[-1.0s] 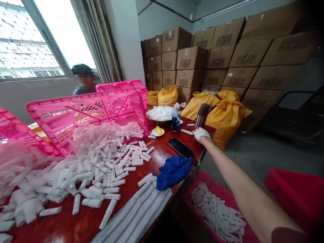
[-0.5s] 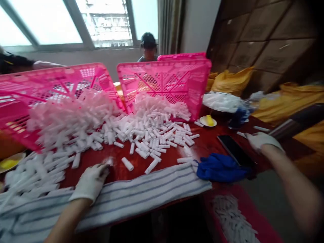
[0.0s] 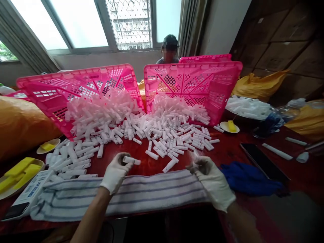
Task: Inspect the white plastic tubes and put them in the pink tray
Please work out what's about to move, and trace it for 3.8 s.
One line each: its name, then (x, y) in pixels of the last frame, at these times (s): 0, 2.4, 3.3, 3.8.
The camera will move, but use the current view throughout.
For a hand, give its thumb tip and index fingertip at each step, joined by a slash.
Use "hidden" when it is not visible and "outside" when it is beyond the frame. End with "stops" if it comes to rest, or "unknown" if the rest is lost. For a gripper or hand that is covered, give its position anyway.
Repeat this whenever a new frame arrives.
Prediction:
short white plastic tube: (132, 161) (149, 154) (156, 157) (156, 157)
long white plastic tube: (170, 165) (170, 165) (165, 162) (172, 171)
left hand: (136, 160)/(131, 155) (151, 157)/(148, 151) (164, 166)/(163, 162) (173, 176)/(170, 167)
right hand: (192, 165)/(197, 161) (268, 182)/(269, 189) (178, 156)/(173, 153) (182, 159)/(180, 165)

